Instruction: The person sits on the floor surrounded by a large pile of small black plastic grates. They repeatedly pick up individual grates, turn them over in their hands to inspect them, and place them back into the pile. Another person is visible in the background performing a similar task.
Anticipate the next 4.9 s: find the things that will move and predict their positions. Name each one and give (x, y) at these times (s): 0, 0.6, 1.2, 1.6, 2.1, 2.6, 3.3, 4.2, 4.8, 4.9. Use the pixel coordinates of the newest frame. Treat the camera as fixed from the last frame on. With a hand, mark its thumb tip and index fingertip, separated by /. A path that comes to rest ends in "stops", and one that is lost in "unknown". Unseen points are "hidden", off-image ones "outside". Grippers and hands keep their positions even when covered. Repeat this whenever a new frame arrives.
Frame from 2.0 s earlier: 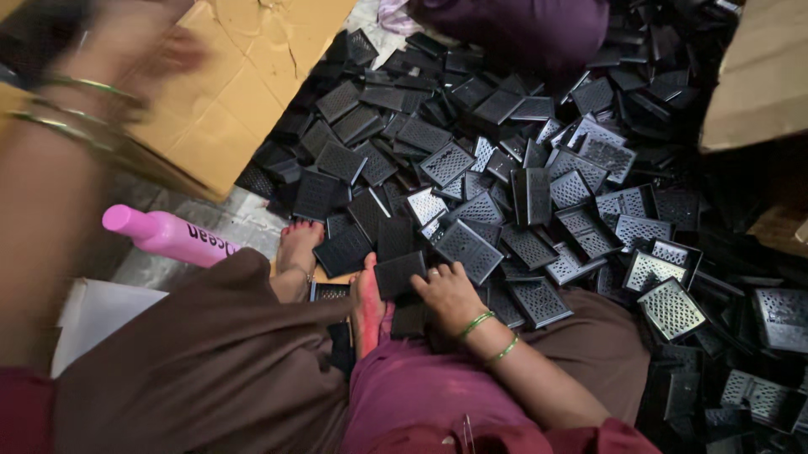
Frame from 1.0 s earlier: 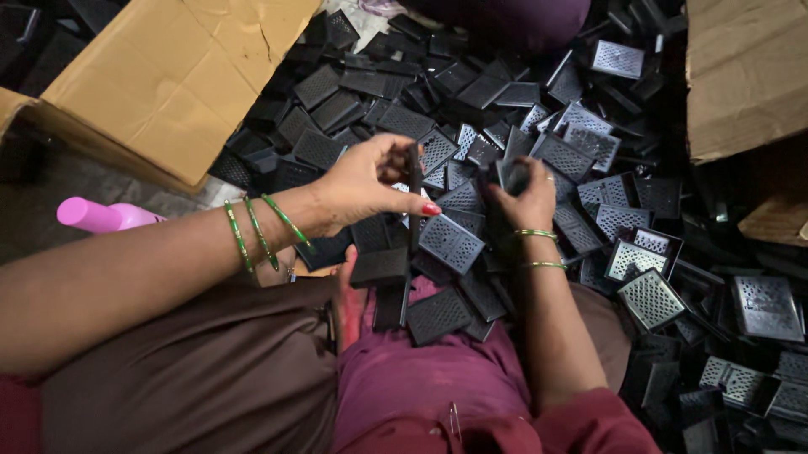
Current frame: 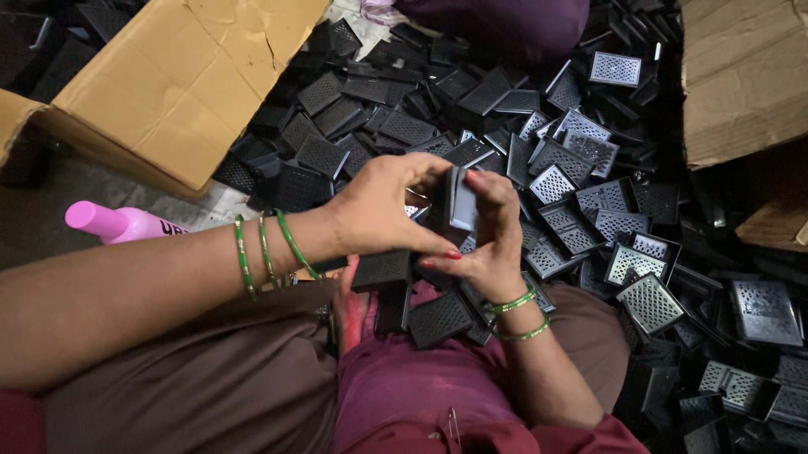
black perforated plastic lid: (451, 202) (452, 208) (445, 167) (461, 183) (224, 70) hidden hidden hidden hidden hidden
black plastic grate tray: (463, 202) (464, 209) (457, 163) (461, 183) (223, 71) hidden hidden hidden hidden hidden
black perforated plastic lid: hidden hidden hidden hidden hidden (512, 228) (525, 198) (501, 198) (483, 196) (484, 196)
black plastic grate tray: hidden hidden hidden hidden hidden hidden (467, 217) (477, 191) stops
left hand: (450, 251)/(460, 178) (450, 257)/(449, 182) (455, 215)/(434, 152) (435, 207)/(434, 185) (248, 84)/(232, 86) (347, 149)/(346, 108) (457, 236)/(464, 201) (487, 209)/(476, 169) (476, 202)/(471, 167) (477, 206)/(473, 169)
right hand: (425, 261)/(477, 175) (427, 267)/(470, 183) (433, 237)/(468, 184) (463, 219)/(464, 210) (468, 227)/(479, 201) (498, 237)/(527, 203) (532, 198)/(542, 182) (517, 193)/(505, 167) (489, 210)/(494, 173) (489, 211)/(494, 173)

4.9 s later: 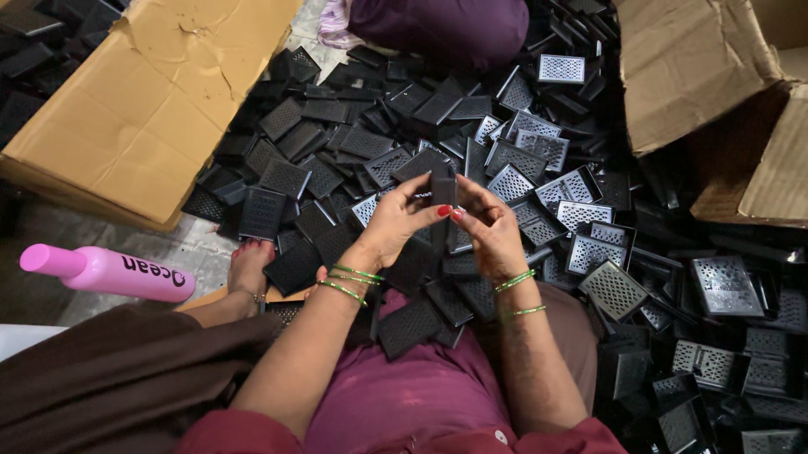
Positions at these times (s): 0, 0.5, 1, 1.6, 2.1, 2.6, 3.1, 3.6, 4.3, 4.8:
black perforated plastic lid: (451, 202) (467, 187) (461, 197) (105, 66) hidden hidden hidden hidden hidden hidden
black plastic grate tray: (442, 198) (464, 187) (461, 197) (105, 66) hidden hidden hidden hidden hidden hidden
black perforated plastic lid: hidden hidden hidden hidden hidden hidden (455, 236) (439, 214) (495, 194) (423, 207)
black plastic grate tray: hidden hidden hidden hidden hidden hidden hidden hidden (378, 229) (414, 206)
left hand: (444, 212)/(439, 177) (449, 195)/(455, 198) (454, 200)/(435, 204) (69, 49)/(86, 51) (253, 153)/(221, 153) (352, 216)/(345, 213) (407, 226)/(405, 223) (438, 192)/(413, 171) (387, 229)/(347, 209) (388, 173)/(401, 192)
right hand: (456, 216)/(459, 179) (459, 200)/(481, 167) (480, 196)/(473, 210) (413, 268)/(425, 217) (415, 263)/(435, 217) (419, 253)/(433, 220) (461, 208)/(483, 191) (453, 203)/(431, 198) (521, 183)/(478, 180) (415, 221)/(433, 186)

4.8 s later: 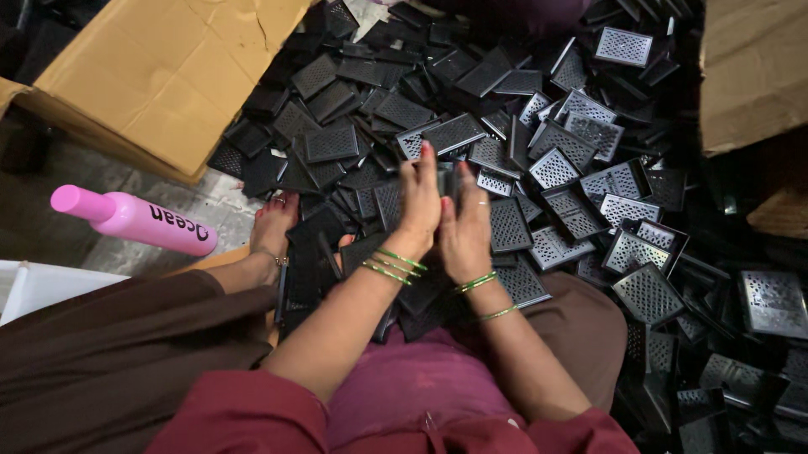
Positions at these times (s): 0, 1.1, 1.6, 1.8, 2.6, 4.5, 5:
black perforated plastic lid: (452, 184) (452, 180) (456, 179) (460, 174) (469, 164) hidden hidden
black plastic grate tray: (443, 183) (447, 180) (450, 178) (455, 174) (466, 164) hidden hidden
left hand: (419, 145)/(430, 166) (427, 151)/(443, 141) (432, 154)/(449, 145) (437, 155)/(453, 145) (471, 161)/(466, 166) unknown
right hand: (444, 198)/(466, 164) (445, 201)/(468, 158) (447, 202)/(472, 160) (456, 201)/(477, 154) (460, 193)/(497, 147) (376, 294)/(364, 255) (383, 278)/(383, 247)

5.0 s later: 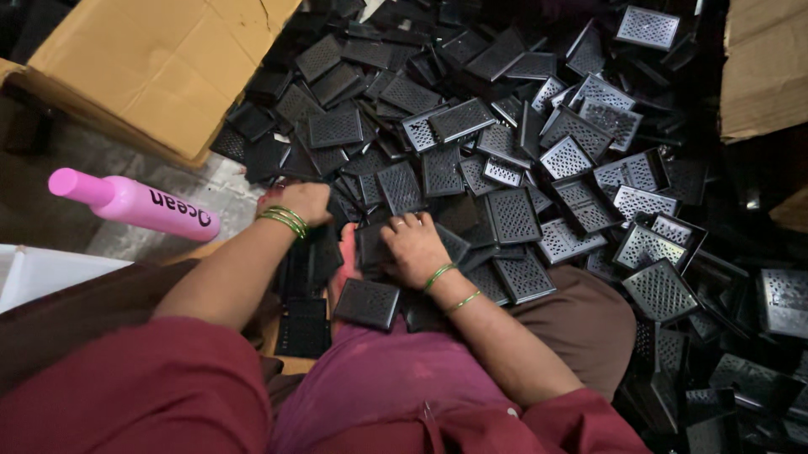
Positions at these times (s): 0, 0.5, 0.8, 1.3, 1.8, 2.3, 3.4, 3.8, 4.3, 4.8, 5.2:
black perforated plastic lid: hidden (474, 190) (482, 166) (465, 169) (469, 170) (471, 167) (468, 189) (479, 198) (398, 137) hidden hidden
black plastic grate tray: (366, 304) (373, 299) (388, 285) (446, 169) (456, 170) (457, 167) (468, 190) (479, 199) (397, 137) hidden hidden
left hand: (331, 220)/(319, 202) (371, 307)/(380, 242) (371, 305)/(392, 258) (435, 200)/(447, 148) (440, 215)/(461, 154) (441, 209)/(455, 147) (472, 179)/(467, 158) (474, 185)/(460, 186) (387, 119)/(372, 145) (239, 6)/outside (400, 263)/(391, 220)
right hand: (387, 267)/(388, 235) (447, 189)/(461, 179) (490, 172)/(492, 163) (461, 204)/(465, 159) (460, 205)/(472, 157) (462, 214)/(472, 158) (471, 186)/(494, 169) (507, 167)/(504, 187) (469, 182)/(458, 195) (429, 232)/(436, 206) (440, 280)/(429, 229)

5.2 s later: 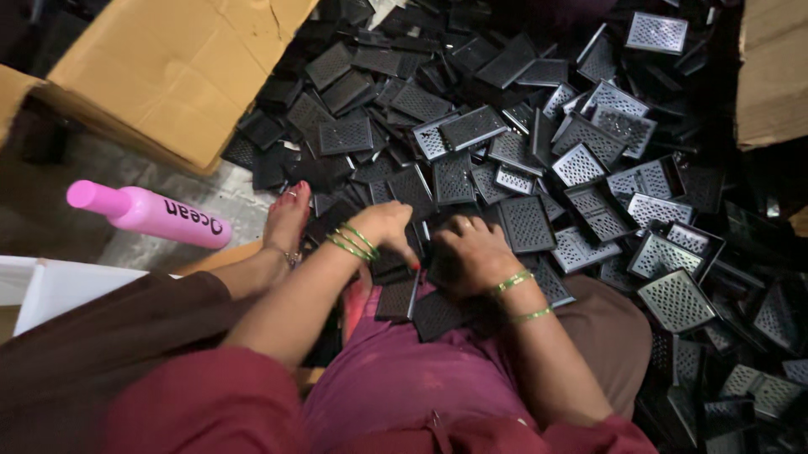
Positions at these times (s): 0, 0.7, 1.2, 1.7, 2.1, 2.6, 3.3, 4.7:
black plastic grate tray: (395, 252) (409, 205) (442, 208) (447, 218) (458, 220) (460, 220) (458, 221) (512, 193)
black perforated plastic lid: (451, 252) (454, 220) (457, 211) (459, 212) (464, 214) (467, 215) (464, 215) (519, 184)
left hand: (409, 269)/(399, 226) (415, 190)/(415, 182) (435, 138)/(482, 176) (444, 140)/(479, 181) (448, 142)/(498, 180) (450, 139)/(500, 184) (448, 140)/(501, 177) (509, 233)/(506, 147)
right hand: (449, 287)/(438, 235) (450, 248)/(465, 178) (435, 260)/(480, 157) (441, 268)/(464, 169) (452, 263)/(473, 164) (456, 270)/(477, 170) (447, 276)/(476, 167) (485, 240)/(529, 158)

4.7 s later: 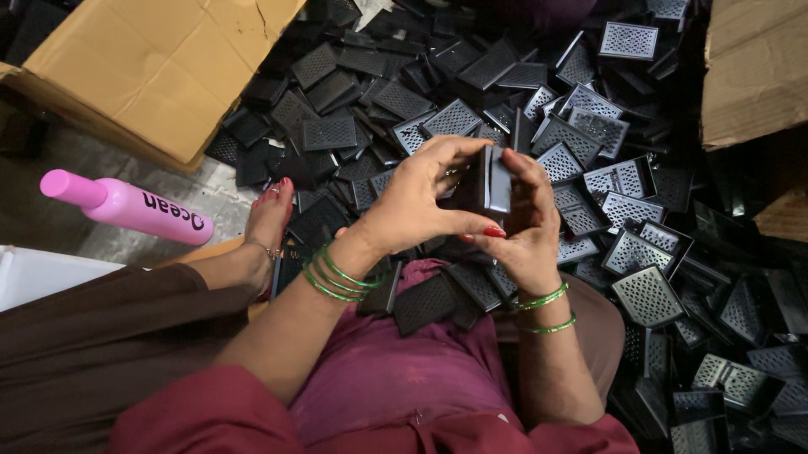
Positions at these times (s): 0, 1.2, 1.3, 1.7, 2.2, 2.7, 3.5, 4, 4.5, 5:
black plastic grate tray: (481, 180) (460, 173) (463, 172) (243, 3) hidden hidden hidden hidden hidden hidden
black perforated plastic lid: (497, 182) (460, 173) (463, 172) (243, 3) hidden hidden hidden hidden hidden hidden
black plastic grate: hidden hidden hidden hidden hidden hidden (410, 221) (374, 240) (330, 262) (310, 280)
black plastic grate: hidden hidden hidden hidden hidden hidden (593, 137) (593, 137) (592, 165) (575, 204)
left hand: (488, 229)/(485, 145) (449, 153)/(424, 163) (449, 161)/(427, 170) outside/(235, 2) (384, 181)/(392, 150) (381, 214)/(402, 193) (448, 178)/(436, 145) (537, 148)/(536, 130) (593, 192)/(587, 163) (590, 188)/(575, 186)
right hand: (465, 236)/(508, 157) (462, 203)/(479, 168) (470, 198)/(481, 169) (484, 190)/(483, 176) (429, 214)/(439, 176) (449, 193)/(460, 174) (418, 244)/(423, 206) (382, 285)/(371, 232) (338, 275)/(341, 259) (320, 287)/(315, 274)

